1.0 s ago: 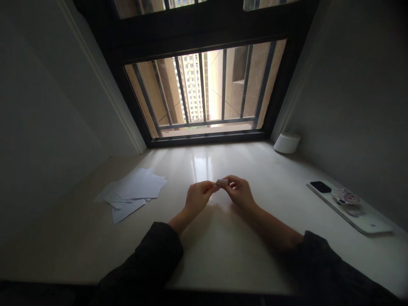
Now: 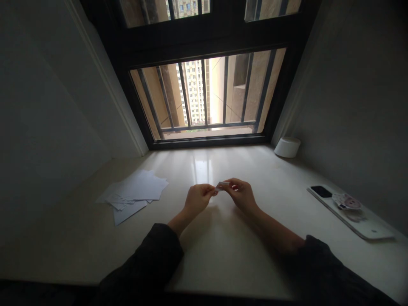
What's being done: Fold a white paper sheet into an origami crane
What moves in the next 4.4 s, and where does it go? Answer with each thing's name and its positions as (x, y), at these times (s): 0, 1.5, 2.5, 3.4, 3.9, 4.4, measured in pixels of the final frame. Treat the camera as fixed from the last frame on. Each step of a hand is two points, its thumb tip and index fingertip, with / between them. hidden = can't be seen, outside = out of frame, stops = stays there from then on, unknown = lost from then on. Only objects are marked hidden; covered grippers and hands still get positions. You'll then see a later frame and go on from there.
folded white origami paper: (219, 187) (214, 187) (215, 184) (213, 183) stops
left hand: (217, 192)/(218, 193) (214, 186)/(212, 191) (211, 182)/(214, 186) (208, 180)/(211, 184) (215, 184)/(211, 174) (215, 187)/(213, 174)
right hand: (220, 185)/(221, 186) (219, 188)/(218, 189) (220, 184)/(218, 182) (218, 190)/(219, 176) (220, 186)/(219, 184) (218, 189)/(219, 188)

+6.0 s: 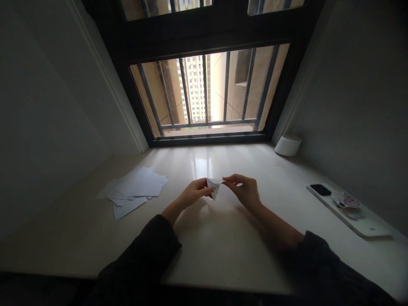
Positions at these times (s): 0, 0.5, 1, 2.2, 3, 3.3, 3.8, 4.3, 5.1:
left hand: (215, 189)/(217, 189) (216, 183)/(216, 174) (215, 186)/(213, 173) (212, 184)/(209, 172) (208, 180)/(208, 170) (211, 187)/(214, 174) (215, 187)/(219, 175) (217, 190)/(220, 177) (217, 190)/(222, 183)
right hand: (223, 182)/(224, 180) (223, 182)/(228, 184) (222, 182)/(221, 178) (219, 184)/(217, 177) (218, 185)/(215, 173) (215, 189)/(214, 173) (220, 185)/(218, 175) stops

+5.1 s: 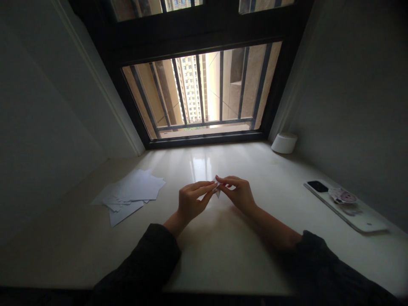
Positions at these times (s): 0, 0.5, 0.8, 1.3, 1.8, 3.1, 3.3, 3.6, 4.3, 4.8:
left hand: (214, 193)/(219, 186) (215, 189)/(216, 180) (211, 185)/(213, 180) (211, 185)/(214, 182) (211, 186)/(214, 183) (211, 187)/(212, 181) (212, 187)/(211, 178) (213, 187)/(211, 177) (210, 185)/(210, 178) (211, 186)/(210, 180)
right hand: (217, 186)/(215, 178) (218, 186)/(215, 178) (218, 186)/(213, 177) (219, 185)/(216, 180) (217, 188)/(210, 182) (218, 189)/(217, 185) (218, 190)/(219, 186) (217, 190)/(213, 184) (217, 187)/(214, 183) (218, 186)/(219, 184)

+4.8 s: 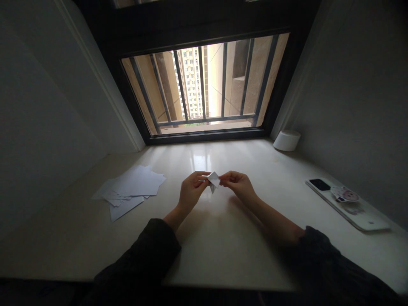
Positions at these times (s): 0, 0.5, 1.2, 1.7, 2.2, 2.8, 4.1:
left hand: (211, 182)/(210, 176) (211, 180)/(209, 179) (212, 182)/(209, 180) (213, 182)/(212, 180) (216, 184)/(217, 183) (212, 180)/(214, 183) (212, 178)/(213, 179)
right hand: (219, 182)/(219, 179) (218, 181)/(218, 176) (219, 180)/(219, 179) (218, 180)/(217, 178) (217, 182)/(217, 178) (218, 181)/(216, 175) (214, 184)/(213, 192)

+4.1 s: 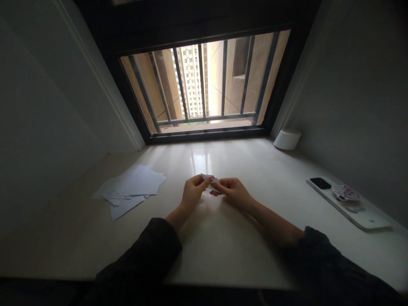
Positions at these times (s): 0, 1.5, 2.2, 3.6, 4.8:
left hand: (212, 178)/(213, 179) (202, 171)/(206, 170) (202, 171)/(207, 176) (206, 173)/(211, 174) (209, 176)/(212, 177)
right hand: (213, 184)/(213, 191) (214, 184)/(214, 192) (212, 191)/(206, 189) (215, 185)/(210, 180) (220, 179)/(219, 173)

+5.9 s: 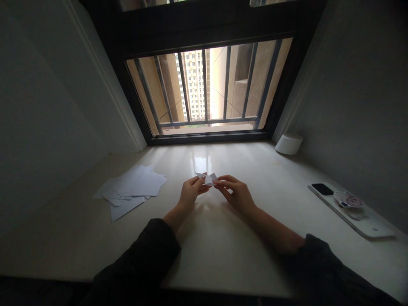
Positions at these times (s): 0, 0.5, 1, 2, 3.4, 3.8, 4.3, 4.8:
folded white origami paper: (209, 179) (209, 177) (205, 181) (206, 184) (213, 192) (215, 194) (210, 188) (210, 188)
left hand: (206, 176)/(207, 174) (216, 187)/(211, 170) (215, 187)/(213, 176) (215, 194)/(215, 183) (221, 199)/(222, 194) (224, 202)/(224, 201) (216, 196)/(215, 188) (215, 196)/(214, 190)
right hand: (218, 187)/(212, 184) (215, 187)/(218, 189) (214, 191)/(216, 191) (213, 197)/(215, 196) (222, 193)/(219, 191) (220, 195)/(212, 190) (221, 190)/(214, 186) (222, 189)/(223, 188)

